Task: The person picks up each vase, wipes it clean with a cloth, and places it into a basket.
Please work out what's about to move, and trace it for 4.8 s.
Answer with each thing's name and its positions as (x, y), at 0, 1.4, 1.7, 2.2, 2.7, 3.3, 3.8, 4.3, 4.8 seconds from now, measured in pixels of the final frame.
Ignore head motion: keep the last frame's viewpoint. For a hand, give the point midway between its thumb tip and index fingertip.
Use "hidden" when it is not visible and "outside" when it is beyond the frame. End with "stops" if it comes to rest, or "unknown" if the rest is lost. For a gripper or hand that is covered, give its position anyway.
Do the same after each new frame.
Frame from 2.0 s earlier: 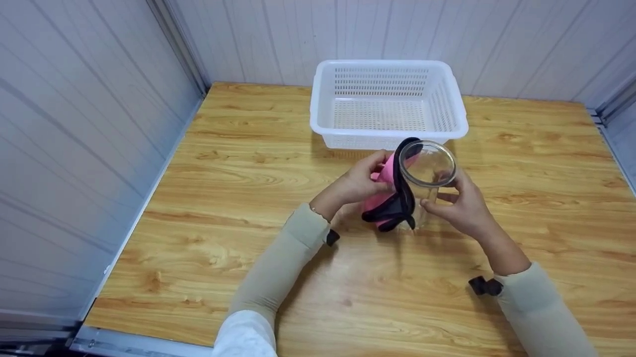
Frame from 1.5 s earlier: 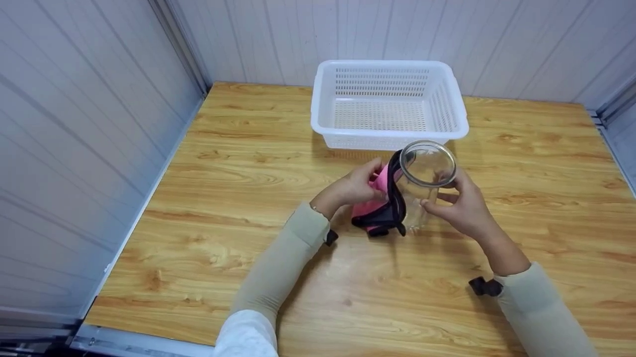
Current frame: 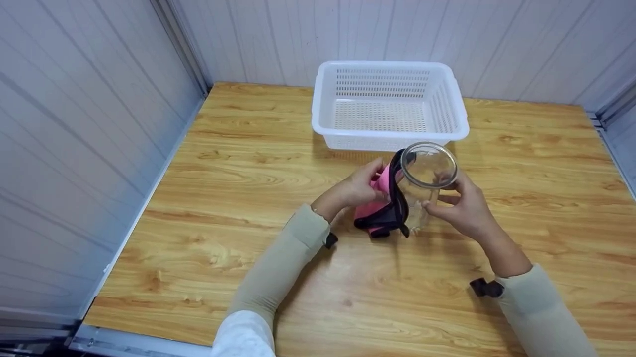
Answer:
left hand: (385, 187) (394, 177) (385, 187) (388, 183) (394, 175) (393, 173) (386, 182) (379, 185) (381, 186)

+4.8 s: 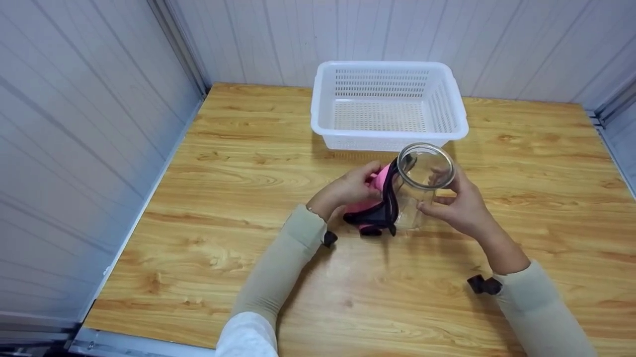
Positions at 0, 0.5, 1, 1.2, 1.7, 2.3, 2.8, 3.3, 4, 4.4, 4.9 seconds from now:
pink and black cloth: (378, 202) (388, 194) (383, 201) (378, 203) (381, 202) (390, 192) (384, 202) (384, 204) (388, 202) (381, 206) (386, 196)
left hand: (381, 186) (393, 171) (383, 183) (379, 187) (386, 183) (390, 176) (383, 188) (386, 188) (387, 187) (382, 192) (387, 177)

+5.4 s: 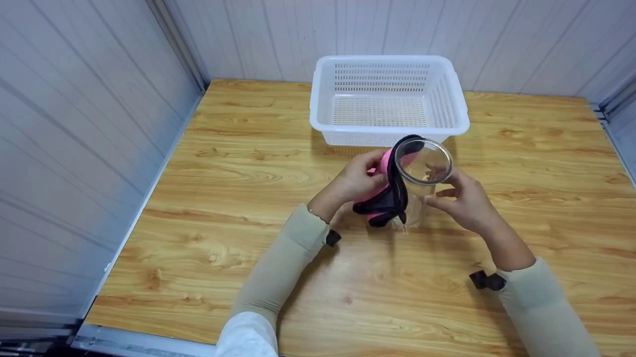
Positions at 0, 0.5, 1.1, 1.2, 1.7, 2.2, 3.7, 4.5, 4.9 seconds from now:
pink and black cloth: (386, 186) (378, 197) (377, 197) (379, 194) (387, 185) (379, 194) (385, 188) (374, 199) (374, 200)
left hand: (389, 166) (379, 178) (378, 178) (380, 175) (388, 166) (378, 179) (386, 168) (373, 183) (376, 183)

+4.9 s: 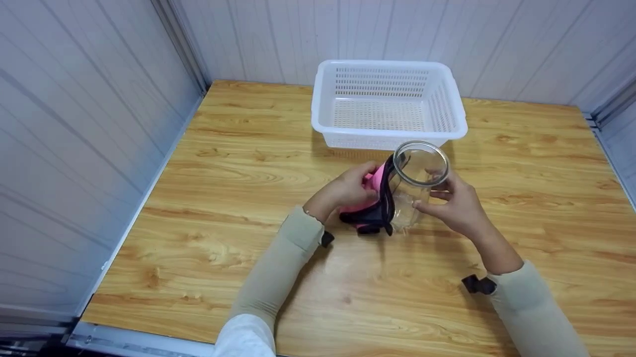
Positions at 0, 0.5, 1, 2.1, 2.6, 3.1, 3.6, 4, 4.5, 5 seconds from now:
pink and black cloth: (374, 201) (385, 192) (386, 191) (379, 201) (386, 193) (375, 203) (377, 201) (386, 194) (386, 191) (375, 201)
left hand: (376, 185) (386, 172) (383, 175) (379, 182) (383, 176) (373, 188) (379, 183) (387, 171) (386, 172) (375, 184)

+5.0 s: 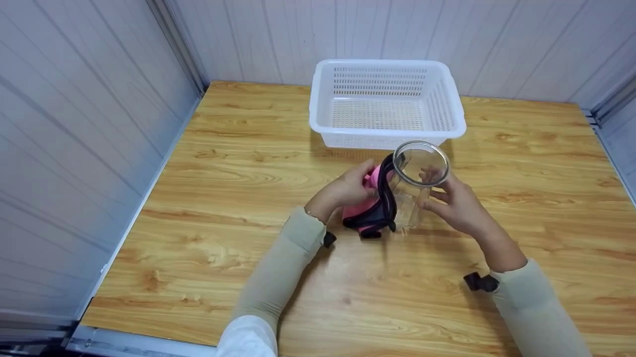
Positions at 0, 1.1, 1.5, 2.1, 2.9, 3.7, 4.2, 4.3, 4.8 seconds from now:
pink and black cloth: (375, 201) (386, 189) (387, 191) (379, 200) (375, 202) (386, 192) (379, 199) stops
left hand: (374, 184) (388, 167) (388, 169) (377, 182) (377, 183) (382, 175) (377, 182) stops

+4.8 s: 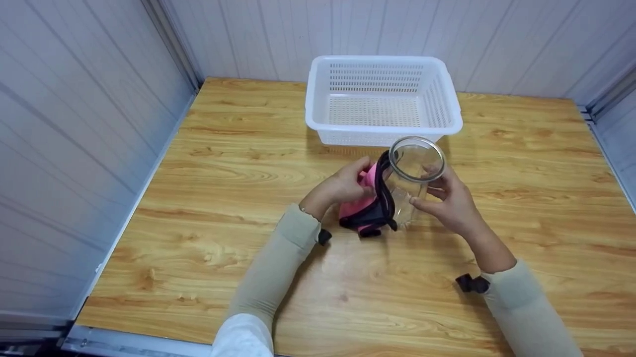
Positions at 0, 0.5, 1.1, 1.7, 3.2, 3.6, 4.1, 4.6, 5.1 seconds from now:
pink and black cloth: (373, 200) (383, 189) (378, 196) (371, 200) (375, 200) (372, 201) (381, 196) (383, 184) (379, 191)
left hand: (371, 182) (384, 167) (376, 179) (372, 184) (369, 186) (369, 187) (378, 177) (381, 166) (371, 175)

